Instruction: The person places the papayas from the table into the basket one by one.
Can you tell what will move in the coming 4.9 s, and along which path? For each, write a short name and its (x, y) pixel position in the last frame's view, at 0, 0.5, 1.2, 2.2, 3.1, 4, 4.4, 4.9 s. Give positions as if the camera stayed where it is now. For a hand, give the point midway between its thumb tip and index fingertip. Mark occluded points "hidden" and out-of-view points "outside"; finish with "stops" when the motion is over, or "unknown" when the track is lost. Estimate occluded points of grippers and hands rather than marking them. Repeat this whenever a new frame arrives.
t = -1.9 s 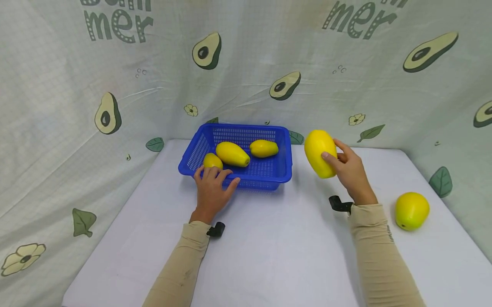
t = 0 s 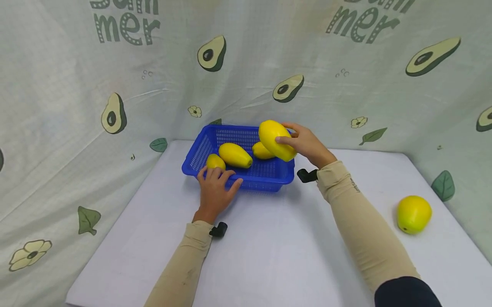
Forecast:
large yellow papaya: (277, 140) (272, 140) (260, 171) stops
yellow papaya with green tip: (414, 214) (414, 214) (414, 214) (414, 214) (414, 214) (414, 214) (412, 214) (407, 206)
right hand: (281, 131) (275, 131) (291, 131) (318, 151) (401, 160) (429, 191) (421, 197) unknown

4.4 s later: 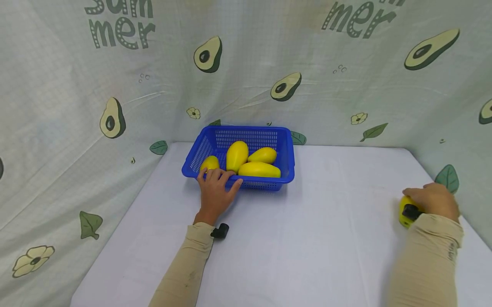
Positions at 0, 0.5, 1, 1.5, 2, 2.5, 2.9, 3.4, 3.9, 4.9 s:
yellow papaya with green tip: (414, 211) (408, 203) (403, 195) (379, 178) (366, 171) (350, 167) (346, 164) (337, 157) (330, 149) (312, 140)

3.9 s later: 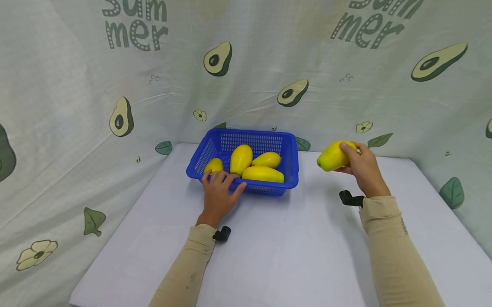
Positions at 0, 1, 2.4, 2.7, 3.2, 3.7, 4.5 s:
yellow papaya with green tip: (336, 155) (320, 145) (280, 133) (274, 130) (265, 130) (253, 147) (253, 147)
right hand: (350, 142) (329, 131) (283, 115) (277, 114) (271, 116) (270, 111) (276, 120)

